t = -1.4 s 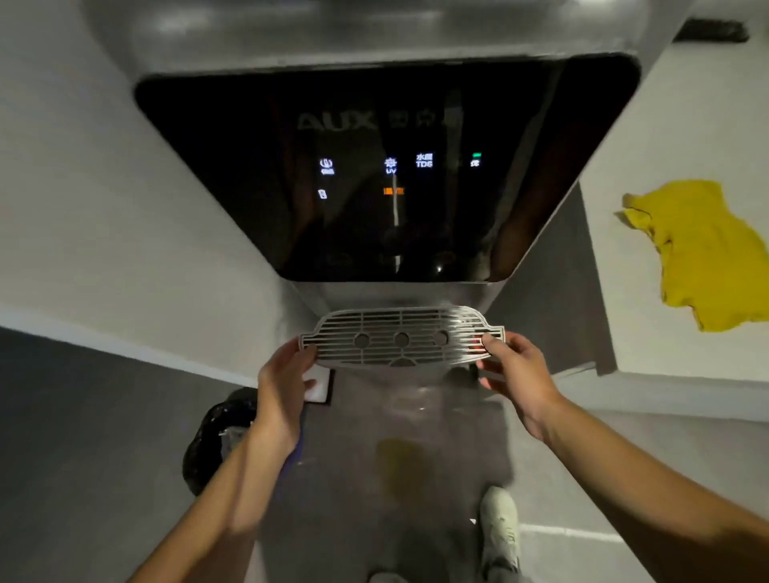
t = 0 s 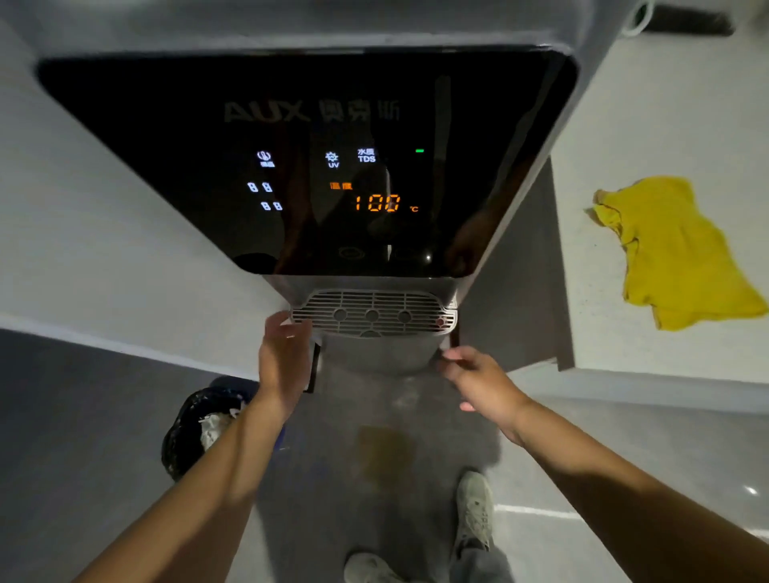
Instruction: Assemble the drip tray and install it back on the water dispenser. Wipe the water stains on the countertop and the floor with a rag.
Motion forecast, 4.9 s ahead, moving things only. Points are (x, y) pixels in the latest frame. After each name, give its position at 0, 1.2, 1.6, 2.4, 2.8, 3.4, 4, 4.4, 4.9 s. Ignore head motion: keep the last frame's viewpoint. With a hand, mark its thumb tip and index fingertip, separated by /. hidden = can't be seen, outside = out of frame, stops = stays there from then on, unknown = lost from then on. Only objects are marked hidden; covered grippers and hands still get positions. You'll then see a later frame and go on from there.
yellow rag: (670, 252) outside outside outside outside outside outside outside outside
left hand: (306, 326)/(296, 315) (703, 295)/(684, 287) outside outside outside outside outside outside outside
right hand: (440, 363)/(440, 360) outside outside outside outside outside outside outside outside

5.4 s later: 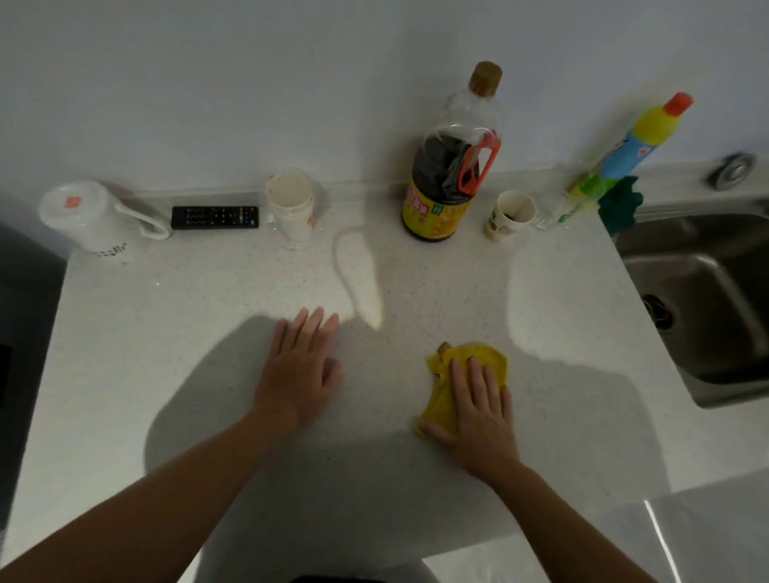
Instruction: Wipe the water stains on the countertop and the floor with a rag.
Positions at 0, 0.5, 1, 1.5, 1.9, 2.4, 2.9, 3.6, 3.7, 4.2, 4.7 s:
yellow rag: (463, 385) (375, 258) (450, 421) (397, 279) (392, 374) (369, 254) (475, 452) (298, 535) (289, 582) outside outside
left hand: (330, 361)/(329, 317) (335, 362)/(322, 319) (330, 361)/(324, 322) (330, 363)/(322, 322) (320, 361)/(311, 329) (259, 369)/(243, 328) (282, 409)/(280, 358) outside outside outside outside
right hand: (423, 420)/(459, 362) (353, 299)/(363, 246) (417, 472)/(439, 404) (374, 320)/(386, 267) (371, 425)/(378, 364) (333, 283)/(360, 238) (442, 495)/(468, 428) (298, 560)/(318, 523) outside/(306, 567) outside outside

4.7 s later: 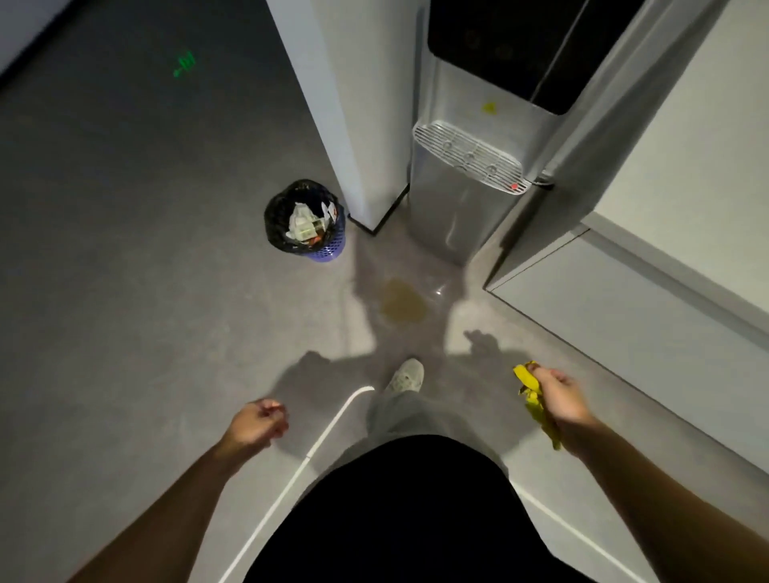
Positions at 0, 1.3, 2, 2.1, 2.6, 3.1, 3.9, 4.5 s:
yellow rag: (536, 402) (402, 333) (426, 324) (426, 310) (393, 338) (420, 296) (386, 308) (379, 289)
left hand: (282, 419)/(286, 420) (350, 281)/(353, 276) (369, 291)/(380, 268) (369, 291)/(380, 268) (369, 291)/(380, 268) (370, 290)/(379, 268) (366, 277)/(370, 273) (376, 285)/(370, 276)
right hand: (530, 368)/(525, 387) (401, 329)/(406, 335) (406, 326)/(435, 315) (407, 315)/(432, 300) (371, 345)/(396, 330) (399, 295)/(426, 287) (374, 292)/(394, 300) (394, 347)/(428, 346)

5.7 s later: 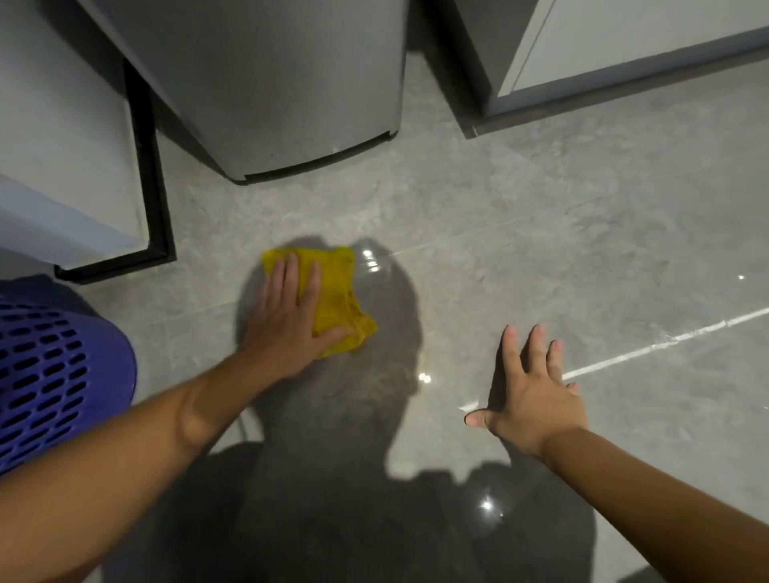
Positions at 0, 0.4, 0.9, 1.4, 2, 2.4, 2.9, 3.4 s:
yellow rag: (318, 298) (444, 336) (331, 331) (482, 359) (307, 417) hidden hidden hidden
left hand: (345, 332)/(313, 271) (432, 387)/(451, 313) (353, 374)/(327, 302) (465, 410)/(496, 341) (315, 395)/(301, 389) unknown
right hand: (461, 414)/(513, 323) (476, 425)/(517, 323) (512, 454)/(537, 338) (509, 452)/(539, 336) (524, 522)/(521, 471) unknown

